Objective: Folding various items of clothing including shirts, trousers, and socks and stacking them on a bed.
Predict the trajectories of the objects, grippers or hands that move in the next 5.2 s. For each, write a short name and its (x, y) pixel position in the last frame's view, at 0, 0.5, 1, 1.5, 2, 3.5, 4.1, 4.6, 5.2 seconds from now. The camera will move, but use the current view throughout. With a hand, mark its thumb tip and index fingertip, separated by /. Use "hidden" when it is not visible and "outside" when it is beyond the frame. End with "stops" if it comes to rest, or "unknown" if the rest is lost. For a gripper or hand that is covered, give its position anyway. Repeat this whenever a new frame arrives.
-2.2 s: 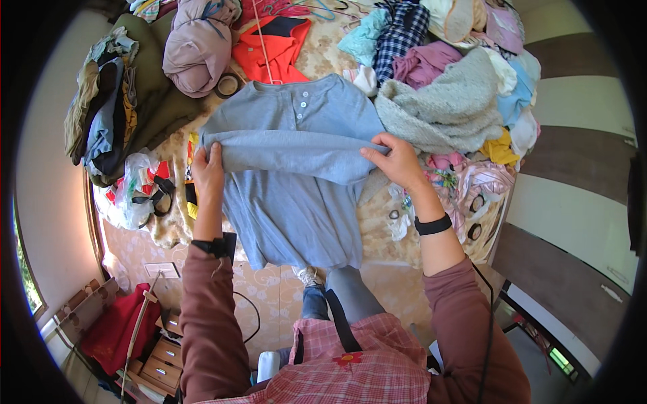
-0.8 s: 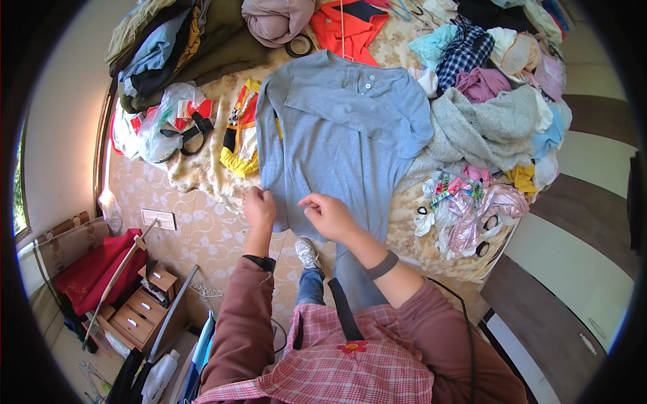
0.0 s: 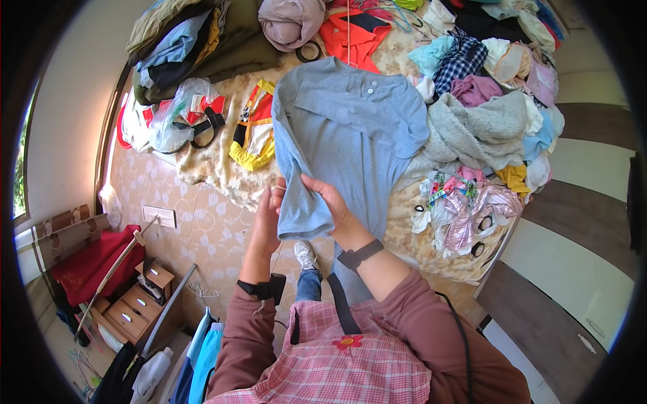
light blue long-sleeve shirt: (344, 143) (345, 146) (343, 145) (344, 139) (351, 138) (343, 151) (338, 156) (343, 153) (345, 154)
left hand: (265, 184)/(291, 183) (272, 169)/(277, 173) (294, 185)/(296, 185) (279, 142)/(278, 137) (314, 106)/(325, 94) (309, 202)/(287, 196) (256, 195)/(261, 195) (305, 235)/(301, 216) (274, 218)/(276, 209)
right hand: (304, 178)/(279, 183) (315, 198)/(310, 190) (314, 208)/(309, 212) (375, 166)/(376, 163) (421, 161)/(424, 144) (373, 230)/(385, 229) (399, 226)/(396, 227) (369, 246)/(374, 228) (393, 242)/(393, 231)

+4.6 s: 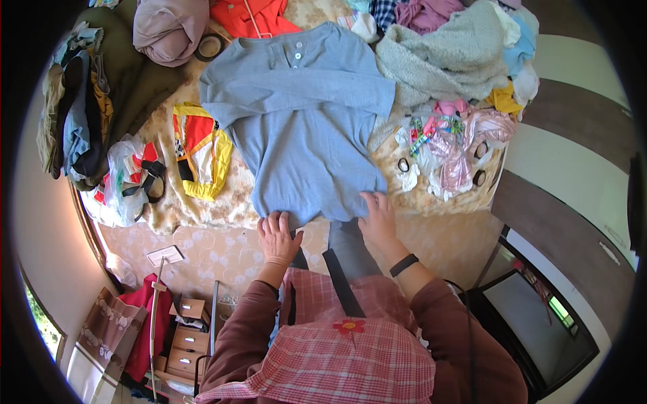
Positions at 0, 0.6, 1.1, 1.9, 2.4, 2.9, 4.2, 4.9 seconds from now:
light blue long-sleeve shirt: (303, 126) (305, 127) (307, 132) (300, 149) (287, 106) (292, 107) (262, 183) (222, 212)
left hand: (297, 229)/(285, 214) (260, 224)/(258, 216) (248, 235)/(249, 229) (227, 248)/(228, 243) (192, 85)/(173, 80) (251, 149)/(230, 157) (253, 179)/(262, 177) (198, 239)/(206, 211)
right hand: (364, 215)/(364, 196) (388, 203)/(385, 193) (395, 207)/(396, 198) (384, 232)/(380, 229) (396, 95)/(404, 91) (352, 144)/(358, 148) (259, 240)/(246, 232) (260, 171)/(248, 170)

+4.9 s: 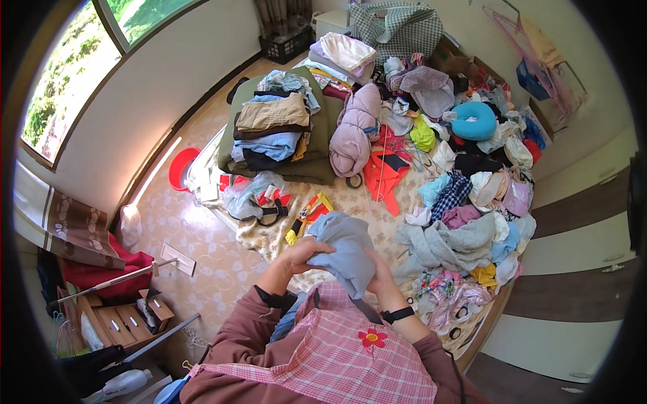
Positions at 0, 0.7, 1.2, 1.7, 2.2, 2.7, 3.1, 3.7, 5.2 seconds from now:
light blue long-sleeve shirt: (342, 250) (349, 245) (362, 255) (364, 247) (348, 222) (369, 98) (362, 39) (349, 59) (349, 59)
left hand: (333, 249)/(338, 244) (342, 249)/(348, 245) (338, 253)/(347, 246) (323, 244)/(329, 236) (330, 219)/(329, 212) (364, 90)/(365, 85) (347, 19)/(345, 14) (367, 76)/(362, 66) (395, 254)/(402, 244)
right hand: (366, 248)/(351, 247) (377, 239)/(349, 246) (403, 242)/(391, 235) (410, 249)/(400, 236) (384, 232)/(378, 228) (354, 231)/(365, 236) (352, 233)/(364, 239) (351, 235)/(362, 241) (291, 234)/(278, 236)

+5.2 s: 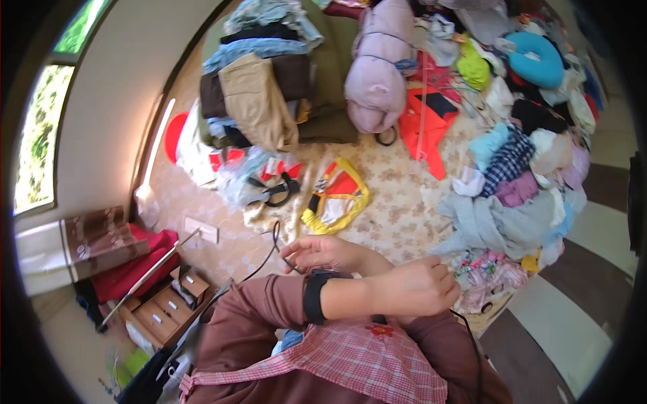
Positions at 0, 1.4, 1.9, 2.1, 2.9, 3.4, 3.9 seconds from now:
orange and navy garment: (427, 126) (468, 219) (430, 284) (415, 283) (446, 291) (368, 253) (296, 192)
left hand: (437, 296)/(448, 284) (397, 259)/(399, 227) (393, 281)/(396, 278) (419, 306)/(440, 284) (334, 189)/(337, 174) (343, 245)/(365, 236) (264, 213)/(274, 189)
right hand: (298, 259)/(283, 255) (504, 241)/(500, 234) (480, 290)/(490, 260) (469, 294)/(471, 256) (530, 273)/(517, 266) (386, 277)/(370, 265) (403, 263)/(403, 257)

